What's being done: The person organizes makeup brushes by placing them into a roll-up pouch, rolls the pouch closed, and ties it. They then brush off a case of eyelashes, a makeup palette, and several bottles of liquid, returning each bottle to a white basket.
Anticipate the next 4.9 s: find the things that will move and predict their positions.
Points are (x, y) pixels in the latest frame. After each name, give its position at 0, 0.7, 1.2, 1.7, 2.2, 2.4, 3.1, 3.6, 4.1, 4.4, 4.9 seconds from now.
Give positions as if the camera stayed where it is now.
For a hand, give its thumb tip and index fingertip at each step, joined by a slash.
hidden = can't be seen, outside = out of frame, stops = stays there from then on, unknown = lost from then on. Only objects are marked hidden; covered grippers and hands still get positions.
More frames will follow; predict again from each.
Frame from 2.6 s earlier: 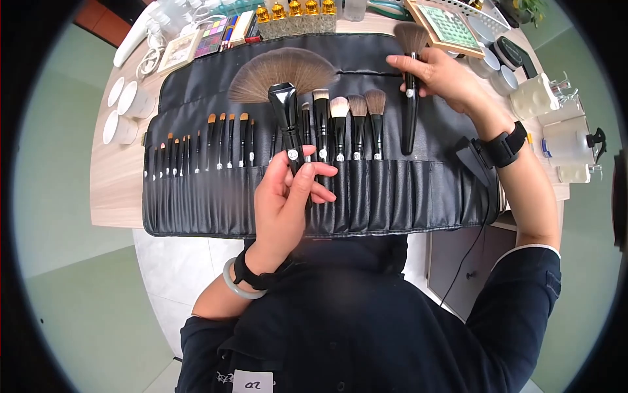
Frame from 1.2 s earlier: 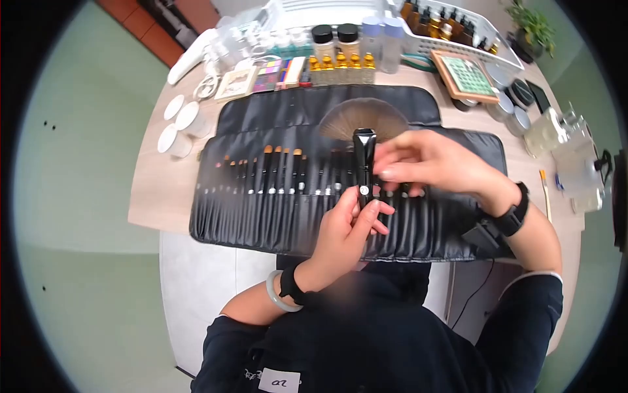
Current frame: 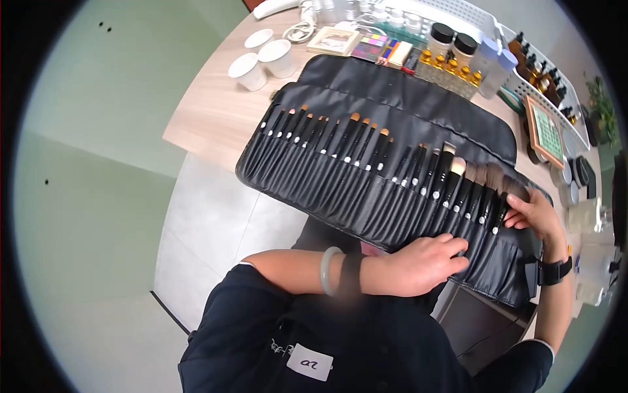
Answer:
black leather roll-up brush pouch: (392, 177) (388, 166) (382, 161) (396, 168) (388, 167) (386, 166) (394, 173) (404, 174) (402, 175) (398, 178) (399, 180)
left hand: (442, 277)/(462, 264) (251, 163)/(234, 146) (248, 173)/(237, 161) (281, 200)/(286, 186) (300, 189)/(282, 168) (301, 191)/(287, 167) (318, 212)/(321, 208) (349, 256)/(363, 264) (359, 257)/(378, 255) (333, 242)/(320, 199) (339, 234)/(324, 185)
right hand: (508, 197)/(508, 201) (373, 70)/(375, 70) (296, 56)/(312, 61) (341, 48)/(343, 42) (347, 50)/(357, 38) (324, 68)/(351, 62) (331, 62)/(371, 63) (378, 67)/(386, 47) (400, 77)/(399, 67) (400, 81)/(408, 87) (412, 86)/(428, 93)

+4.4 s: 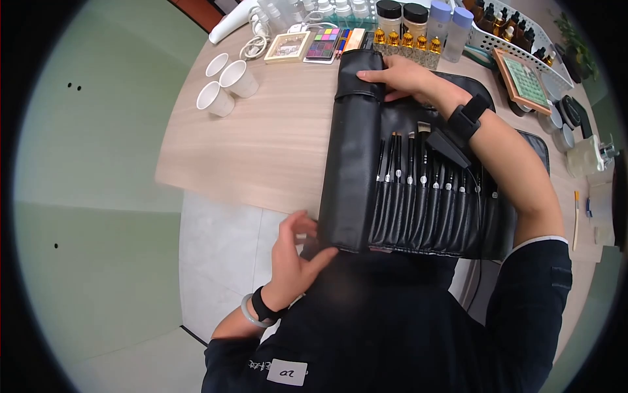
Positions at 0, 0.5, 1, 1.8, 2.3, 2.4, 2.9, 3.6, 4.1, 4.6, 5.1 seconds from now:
black leather roll-up brush pouch: (388, 162) (382, 167) (445, 160) (458, 176) (494, 186) (495, 186) (512, 197) (528, 199) (531, 199) (525, 202) (519, 196)
left hand: (334, 248)/(311, 213) (336, 241)/(311, 198) (410, 259)/(438, 237) (419, 251)/(415, 204) (468, 266)/(490, 243) (476, 269)/(493, 249) (468, 280)/(504, 240) (503, 276)/(531, 259) (509, 258)/(512, 236) (518, 250)/(510, 215) (506, 255)/(495, 192)
right hand: (359, 72)/(371, 75) (373, 74)/(392, 75) (429, 74)/(442, 65) (460, 90)/(461, 65) (492, 110)/(495, 75) (493, 119)/(501, 76) (509, 142)/(516, 97) (542, 159)/(534, 136) (542, 187)/(529, 159) (549, 192)/(534, 165) (553, 181)/(534, 151)

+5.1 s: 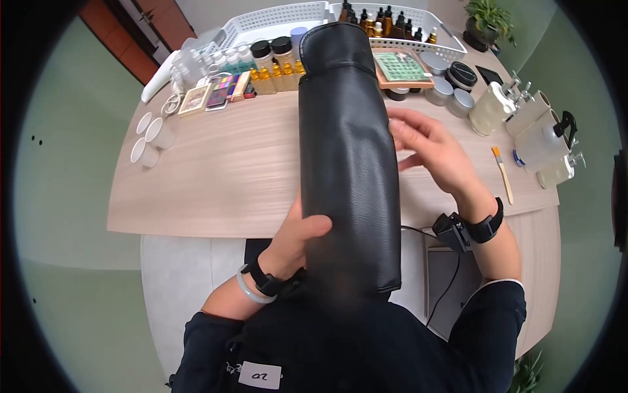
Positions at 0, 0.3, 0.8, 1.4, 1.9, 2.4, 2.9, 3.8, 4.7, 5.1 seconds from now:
black leather roll-up brush pouch: (349, 162) (278, 156) (218, 157) (222, 156) (238, 170) (214, 159) (230, 197) (191, 173) (233, 175) (253, 167)
left hand: (330, 219)/(339, 171) (245, 216)/(296, 177) (195, 217)/(224, 176) (230, 223)/(219, 170) (224, 196)/(228, 176) (181, 184)/(199, 164) (159, 225)/(198, 196) (196, 202)/(217, 179) (194, 207)/(208, 187) (198, 207)/(214, 183)
right hand: (391, 130)/(380, 118) (327, 183)/(315, 185) (273, 180)/(271, 172) (191, 205)/(209, 206) (183, 219)/(200, 218) (234, 205)/(239, 199) (204, 143)/(203, 139) (147, 125)/(142, 121) (295, 189)/(299, 187) (268, 193)/(257, 181)

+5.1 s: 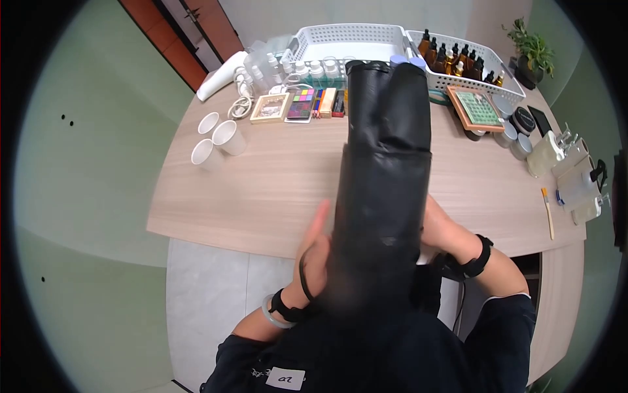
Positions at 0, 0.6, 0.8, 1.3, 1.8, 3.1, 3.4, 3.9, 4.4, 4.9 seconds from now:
black leather roll-up brush pouch: (381, 196) (377, 200) (385, 205) (395, 207) (391, 216) (423, 202) (420, 199) (382, 206) (368, 204) (361, 201)
left hand: (320, 231)/(328, 206) (337, 227)/(365, 232) (333, 230)/(362, 226) (349, 226)/(367, 206) (367, 220)/(367, 199) (434, 231)/(431, 215) (441, 230)/(440, 220) (387, 228)/(399, 219) (378, 242)/(382, 236) (368, 234)/(374, 224)
right hand: (390, 222)/(381, 210) (376, 243)/(361, 220) (373, 241)/(360, 218) (380, 249)/(362, 221) (425, 194)/(418, 176) (448, 209)/(438, 209) (447, 218)/(446, 207) (423, 224)/(413, 224) (396, 285)/(389, 279) (391, 224)/(380, 213)

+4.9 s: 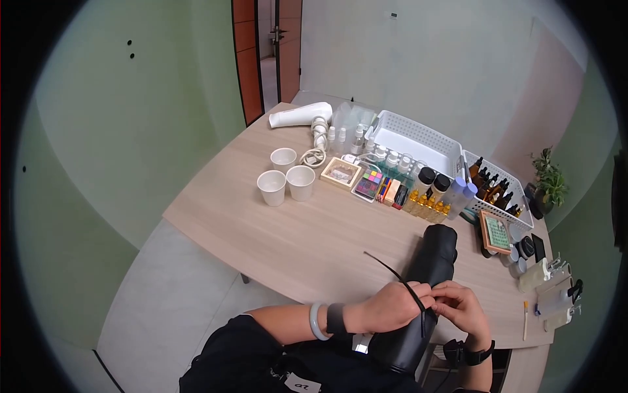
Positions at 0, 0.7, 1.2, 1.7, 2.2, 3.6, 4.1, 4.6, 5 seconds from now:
black leather roll-up brush pouch: (422, 285) (419, 293) (414, 285) (417, 285) (421, 285) (406, 280) (410, 282) (411, 287) (410, 289)
left hand: (424, 308)/(431, 303) (406, 309)/(399, 305) (421, 289)/(413, 301) (414, 309)/(419, 306) (418, 300)/(424, 299) (410, 299)/(420, 295) (410, 300)/(411, 290) (408, 304)/(409, 295) (400, 307)/(393, 304)
right hand: (435, 305)/(430, 296) (446, 302)/(443, 298) (453, 300)/(450, 293) (423, 307)/(421, 292) (436, 317)/(433, 308) (420, 296)/(414, 289) (424, 297)/(420, 291) (425, 297)/(424, 292) (432, 293)/(429, 289)

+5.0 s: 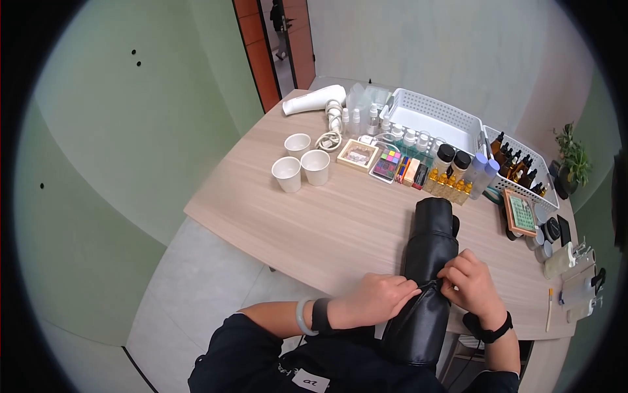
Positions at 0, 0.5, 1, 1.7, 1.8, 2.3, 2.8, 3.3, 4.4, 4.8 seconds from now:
black leather roll-up brush pouch: (426, 275) (425, 277) (423, 281) (262, 221) (208, 179) (253, 169) (267, 175) (485, 216) stops
left hand: (416, 294)/(409, 291) (416, 295)/(402, 300) (401, 305)/(398, 286) (272, 265)/(263, 199) (223, 218)/(214, 167) (235, 176)/(235, 162) (235, 174)/(222, 166) (391, 220)/(392, 204) (531, 219)/(513, 212) (529, 221)/(513, 202)
right hand: (450, 279)/(447, 275) (454, 274)/(447, 270) (459, 277)/(458, 262) (410, 293)/(412, 255) (427, 282)/(427, 257) (478, 280)/(478, 273) (476, 286)/(473, 279) (514, 308)/(513, 301) (548, 318)/(551, 318) (549, 319)/(551, 318)

